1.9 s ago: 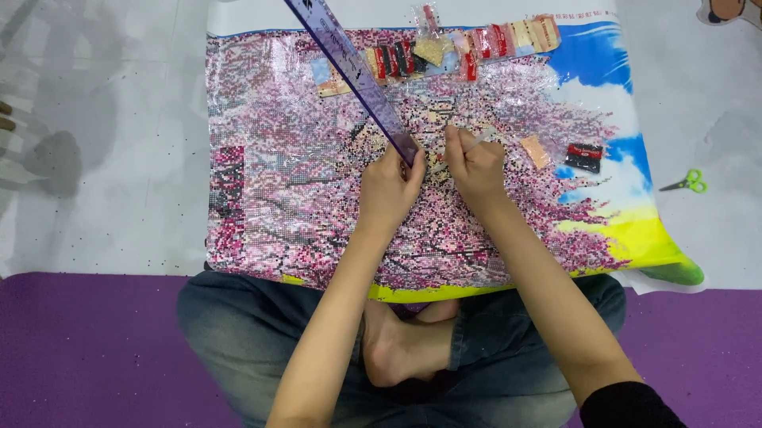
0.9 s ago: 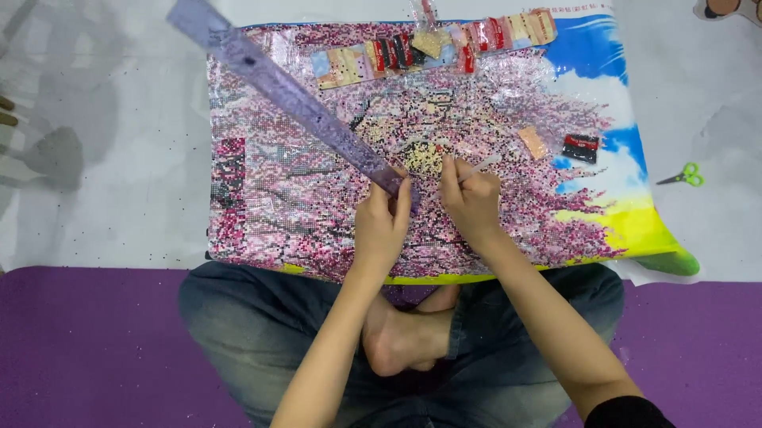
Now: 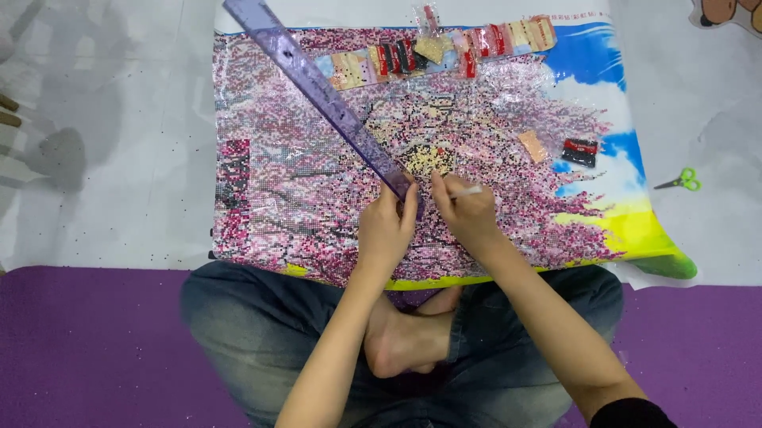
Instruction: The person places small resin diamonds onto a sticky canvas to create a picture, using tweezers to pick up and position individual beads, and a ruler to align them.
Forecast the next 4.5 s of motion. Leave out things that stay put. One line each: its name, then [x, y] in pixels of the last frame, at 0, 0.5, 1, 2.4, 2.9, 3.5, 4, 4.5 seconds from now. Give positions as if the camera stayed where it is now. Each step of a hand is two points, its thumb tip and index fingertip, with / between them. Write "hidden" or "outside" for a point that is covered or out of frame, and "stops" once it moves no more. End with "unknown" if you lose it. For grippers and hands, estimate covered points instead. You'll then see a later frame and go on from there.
translucent purple ruler: [329, 102] [311, 124] [315, 120] [322, 115] [331, 111] [341, 110] stops
clear diamond applicator pen: [457, 193] [475, 128] [473, 133] [472, 137] [492, 164] [471, 185] [480, 177] [488, 174]
left hand: [412, 188]/[410, 184] [395, 180]/[401, 182] [400, 182]/[405, 182] [406, 186]/[408, 186] [413, 189]/[414, 187] stops
right hand: [441, 171]/[451, 200] [447, 118]/[446, 147] [451, 121]/[445, 152] [447, 125]/[445, 157] [468, 151]/[450, 191] [440, 172]/[443, 201] [450, 167]/[445, 200] [460, 164]/[449, 200]

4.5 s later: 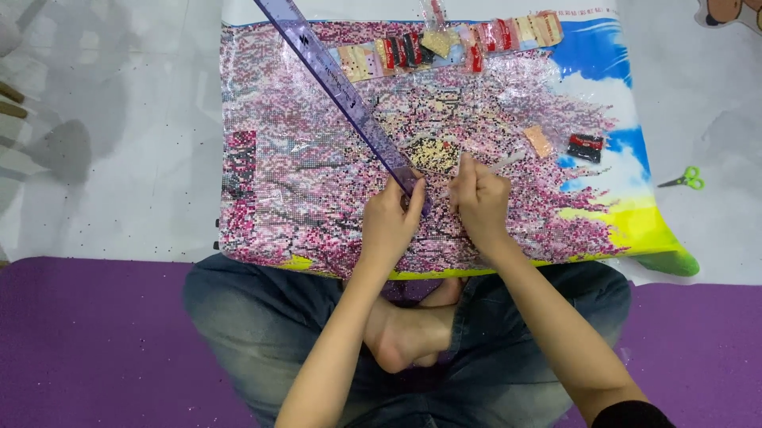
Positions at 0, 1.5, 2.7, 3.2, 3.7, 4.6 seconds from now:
translucent purple ruler: [346, 101] [321, 114] [333, 108] [334, 108] [340, 106] [358, 109]
clear diamond applicator pen: [491, 169] [480, 131] [473, 126] [495, 121] [488, 186] [473, 166]
right hand: [463, 159]/[452, 195] [455, 118]/[454, 154] [451, 116]/[448, 152] [471, 112]/[457, 143] [451, 165]/[452, 190] [444, 163]/[440, 198]

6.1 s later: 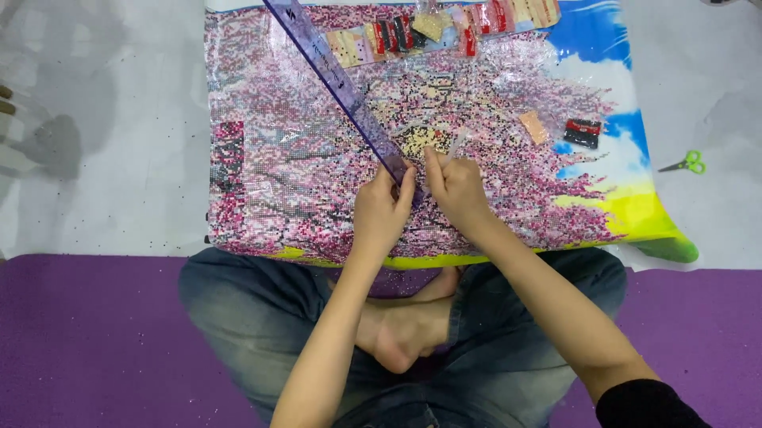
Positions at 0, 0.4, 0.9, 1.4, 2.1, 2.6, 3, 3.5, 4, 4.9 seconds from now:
translucent purple ruler: [345, 93] [328, 84] [312, 93] [316, 92] [318, 93] [319, 94] [319, 94] [309, 94] [322, 97] [327, 95]
clear diamond applicator pen: [448, 156] [492, 131] [494, 102] [471, 110] [471, 110] [466, 112] [467, 111] [491, 105] [481, 146] [460, 158]
right hand: [426, 150]/[429, 186] [478, 108]/[458, 142] [460, 76]/[457, 109] [442, 96]/[447, 135] [444, 94]/[444, 133] [440, 96]/[442, 134] [441, 95]/[441, 133] [467, 89]/[452, 127] [451, 135]/[446, 172] [439, 144]/[444, 179]

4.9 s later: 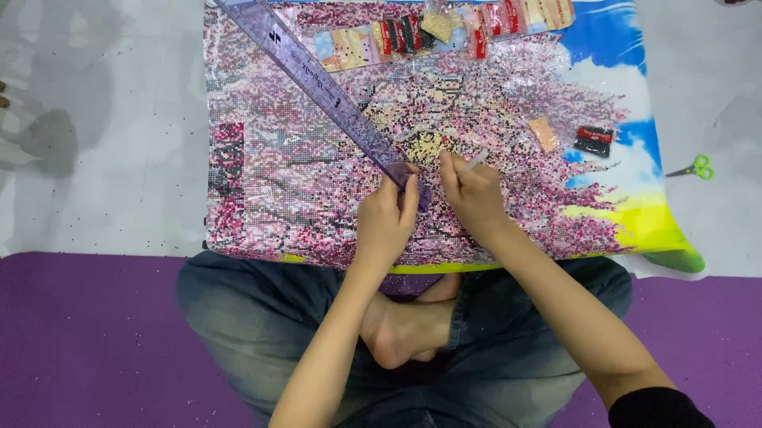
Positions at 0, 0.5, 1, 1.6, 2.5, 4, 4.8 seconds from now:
translucent purple ruler: [330, 100] [331, 100] [377, 109] [410, 99] [369, 114] [339, 97] [338, 99]
clear diamond applicator pen: [467, 168] [476, 159] [505, 163] [503, 99] [480, 129] [491, 170] [450, 192]
left hand: [410, 179]/[415, 175] [410, 178]/[415, 174] [428, 192]/[429, 190] [433, 192]/[430, 198] [414, 188]/[421, 196] [418, 179]/[420, 176] [415, 178]/[417, 175]
right hand: [445, 153]/[449, 189] [448, 150]/[450, 187] [513, 135]/[479, 171] [465, 95]/[463, 130] [455, 103]/[457, 146] [460, 155]/[453, 195] [429, 170]/[443, 201]

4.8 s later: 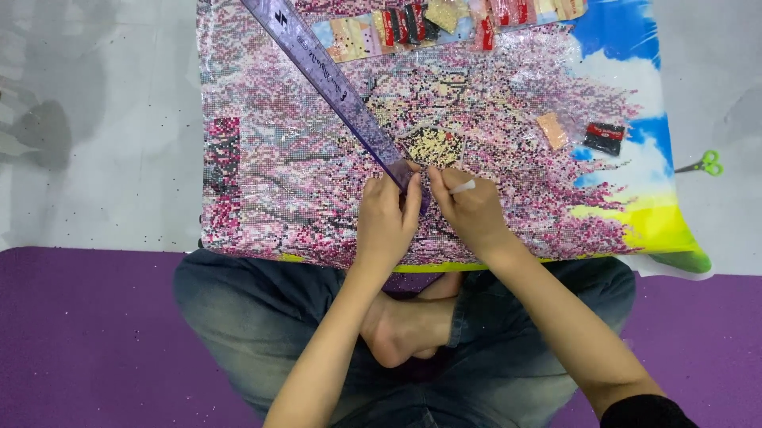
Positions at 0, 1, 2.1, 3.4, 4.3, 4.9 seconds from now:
translucent purple ruler: [337, 93] [337, 90] [363, 109] [364, 112] [349, 100] [311, 99]
clear diamond applicator pen: [452, 190] [481, 175] [509, 104] [479, 126] [515, 123] [490, 165]
left hand: [416, 175]/[418, 172] [419, 179]/[421, 178] [419, 189]/[424, 204] [419, 189]/[418, 202] [417, 183]/[417, 200] [417, 178]/[418, 171]
right hand: [431, 167]/[445, 199] [452, 159]/[451, 194] [482, 91]/[463, 131] [447, 109]/[454, 147] [487, 106]/[466, 146] [451, 152]/[451, 190]

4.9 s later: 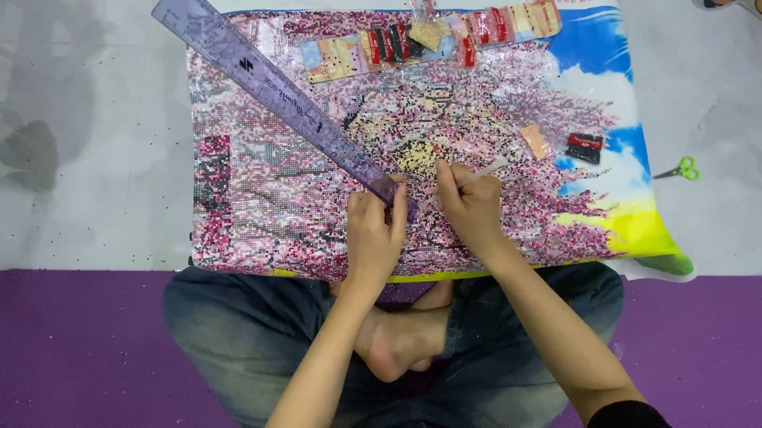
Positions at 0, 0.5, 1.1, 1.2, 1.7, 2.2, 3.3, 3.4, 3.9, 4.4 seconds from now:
clear diamond applicator pen: [474, 176] [448, 196] [494, 151] [492, 127] [476, 126] [474, 123] [482, 119] [474, 122] [481, 117] [469, 124]
right hand: [436, 164]/[437, 201] [420, 180]/[434, 208] [478, 125]/[456, 154] [472, 108]/[453, 141] [452, 109]/[435, 145] [455, 107]/[438, 142] [459, 102]/[438, 138] [455, 103]/[437, 139] [460, 101]/[438, 136] [446, 109]/[432, 143]

